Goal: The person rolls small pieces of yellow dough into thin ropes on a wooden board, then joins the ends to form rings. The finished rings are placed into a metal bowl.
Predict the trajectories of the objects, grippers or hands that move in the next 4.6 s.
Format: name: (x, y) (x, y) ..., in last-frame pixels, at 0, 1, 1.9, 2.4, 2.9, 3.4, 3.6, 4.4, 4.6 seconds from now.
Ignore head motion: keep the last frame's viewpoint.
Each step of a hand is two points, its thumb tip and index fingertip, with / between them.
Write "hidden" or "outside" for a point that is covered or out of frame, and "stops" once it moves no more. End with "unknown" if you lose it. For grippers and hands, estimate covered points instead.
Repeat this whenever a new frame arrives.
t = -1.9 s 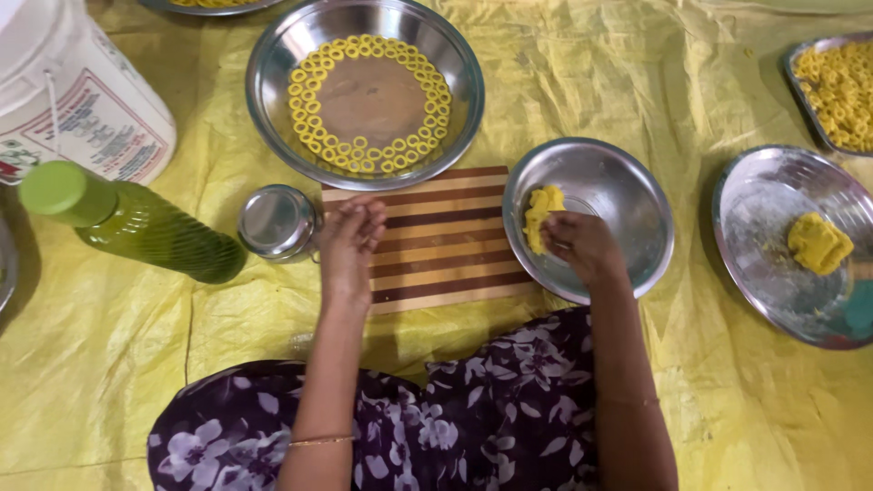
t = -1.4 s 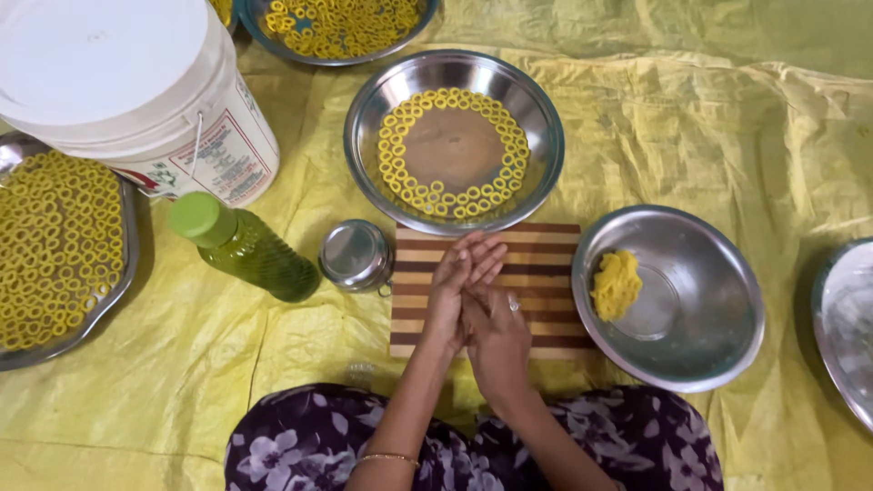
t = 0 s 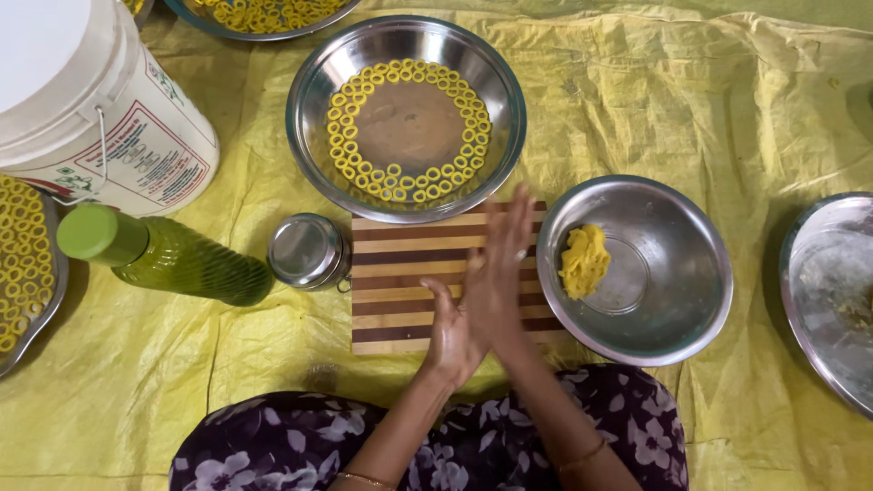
left hand: (420, 287)/(471, 256) (428, 273)/(467, 251) (423, 292)/(461, 251) (417, 276)/(499, 259) (422, 278)/(484, 252) (428, 282)/(471, 246) (424, 278)/(500, 267) (424, 279)/(469, 247) (421, 278)/(472, 248)
right hand: (447, 266)/(481, 224) (415, 294)/(430, 240) (429, 293)/(461, 232) (499, 235)/(527, 189) (454, 248)/(476, 209) (451, 264)/(482, 236) (494, 242)/(516, 203) (428, 275)/(447, 238) (455, 257)/(483, 234)

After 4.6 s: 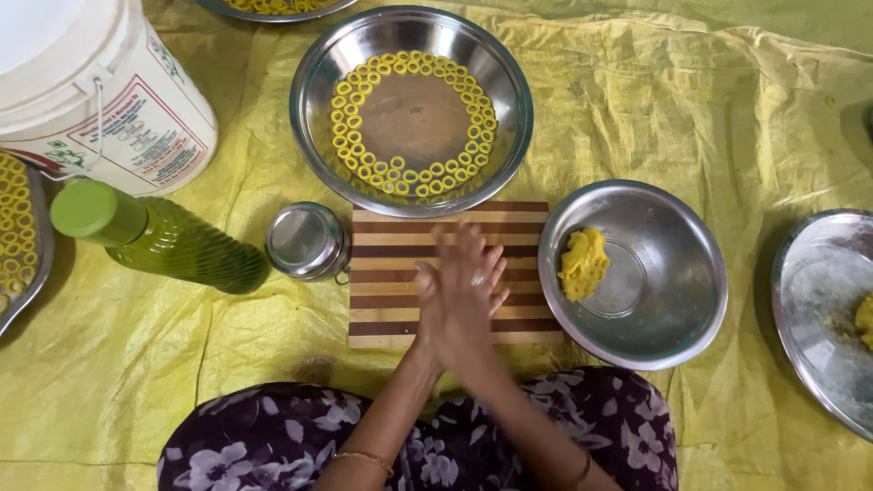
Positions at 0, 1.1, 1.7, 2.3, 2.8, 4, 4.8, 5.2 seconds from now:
small yellow dough piece: hidden hidden hidden hidden (416, 278) (488, 243) (472, 253) (476, 254)
left hand: (426, 268)/(476, 241) (437, 268)/(471, 238) (428, 264)/(467, 235) (420, 256)/(464, 230) (342, 240)/(411, 185) (466, 263)/(473, 264) (464, 261)/(467, 249) (468, 267)/(473, 252)
right hand: (459, 249)/(488, 227) (440, 271)/(470, 246) (437, 264)/(467, 238) (448, 252)/(486, 232) (456, 258)/(439, 258) (509, 240)/(508, 228) (485, 268)/(484, 251) (485, 266)/(488, 254)

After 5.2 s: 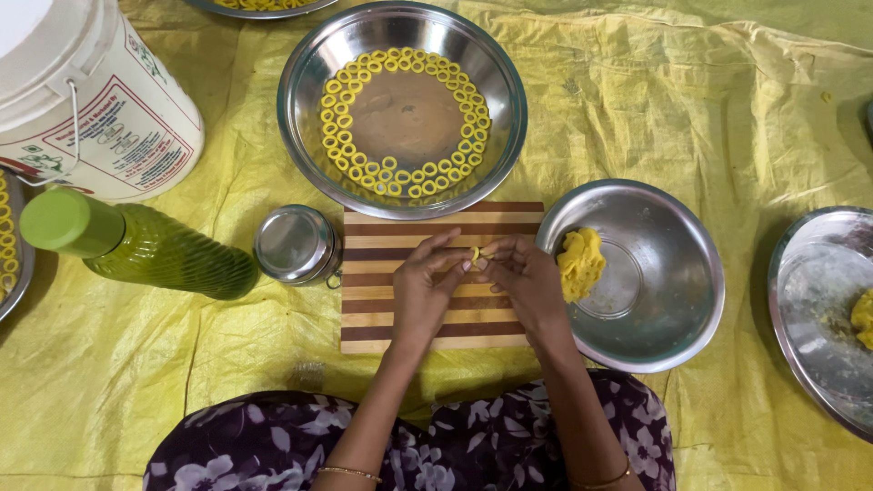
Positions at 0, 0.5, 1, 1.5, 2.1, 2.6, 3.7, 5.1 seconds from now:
small yellow dough piece: (475, 254) (475, 255) (469, 254) (454, 248) (446, 251) (455, 259) (462, 254) (466, 249)
left hand: (467, 267)/(472, 251) (464, 270)/(470, 254) (461, 265)/(463, 256) (449, 251)/(449, 251) (449, 251)/(448, 255) (446, 247)/(451, 253) (459, 263)/(464, 258) (412, 242)/(425, 240)
right hand: (483, 265)/(487, 254) (485, 263)/(488, 252) (502, 260)/(501, 248) (592, 276)/(579, 269) (575, 268)/(567, 259) (574, 268)/(566, 258) (482, 265)/(472, 247) (480, 256)/(482, 244)

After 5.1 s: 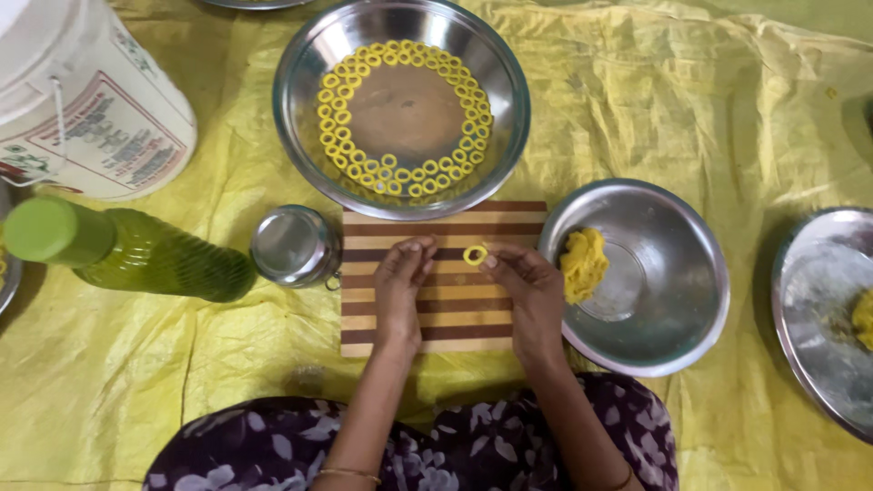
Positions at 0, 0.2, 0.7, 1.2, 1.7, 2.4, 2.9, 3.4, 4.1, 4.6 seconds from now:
small yellow dough piece: (475, 255) (443, 216) (404, 161) stops
left hand: (417, 246)/(430, 244) (421, 244)/(432, 242) (415, 239)/(430, 238) (416, 239)/(432, 239) (416, 239)/(432, 238) (408, 242)/(419, 241) (419, 256)/(427, 255) (425, 258)/(431, 257) (425, 257)/(432, 257) (421, 242)/(452, 236)
right hand: (489, 262)/(490, 249) (466, 229)/(465, 215) (420, 159)/(413, 153) (426, 170)/(406, 159) (430, 175)/(400, 146) (664, 247)/(663, 228) (610, 279)/(615, 272) (570, 301)/(595, 307) (580, 293)/(585, 302) (534, 294)/(518, 278)

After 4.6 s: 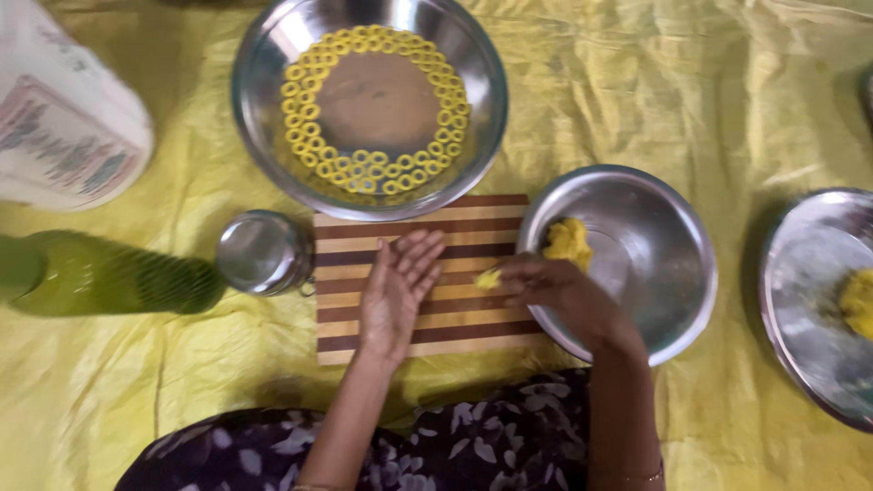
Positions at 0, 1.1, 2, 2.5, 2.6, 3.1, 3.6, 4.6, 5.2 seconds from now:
small yellow dough piece: (487, 280) (370, 409) hidden hidden hidden (400, 381) (386, 359) hidden (417, 374)
left hand: (388, 242)/(424, 232) (342, 362)/(397, 307) (330, 358)/(409, 304) (339, 348)/(408, 300) (336, 345)/(410, 302) (323, 339)/(418, 297) (332, 315)/(395, 261) (340, 326)/(392, 270) (351, 317)/(443, 280)
right hand: (513, 290)/(498, 273) (379, 400)/(426, 332) (344, 351)/(365, 320) (376, 310)/(414, 269) (366, 320)/(406, 267) (445, 257)/(439, 224) (383, 287)/(403, 229) (375, 325)/(401, 254) (431, 282)/(466, 223)

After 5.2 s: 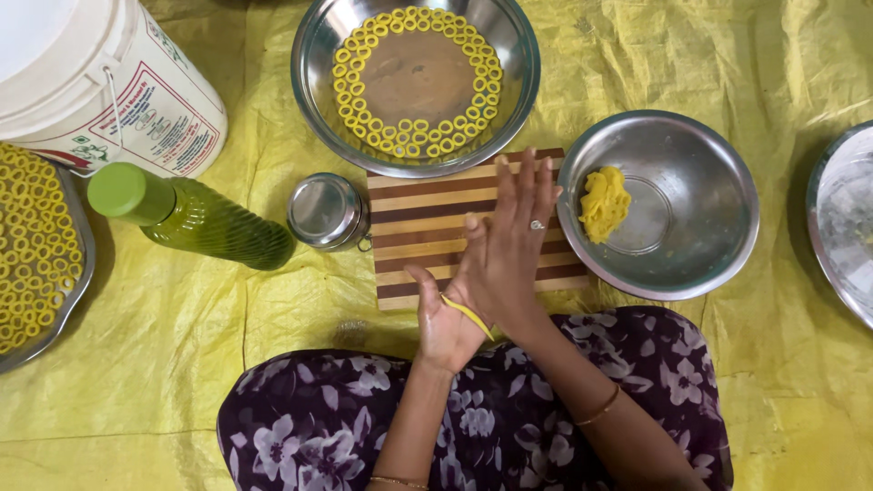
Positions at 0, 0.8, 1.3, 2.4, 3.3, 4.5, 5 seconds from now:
left hand: (403, 266)/(487, 233) (409, 277)/(460, 225) (404, 266)/(477, 233) (413, 273)/(465, 224) (409, 272)/(456, 223) (399, 263)/(468, 235) (390, 285)/(451, 223)
right hand: (477, 219)/(506, 165) (410, 289)/(419, 229) (463, 238)/(486, 181) (424, 253)/(468, 223) (400, 306)/(403, 243) (452, 238)/(470, 187) (414, 257)/(446, 218)

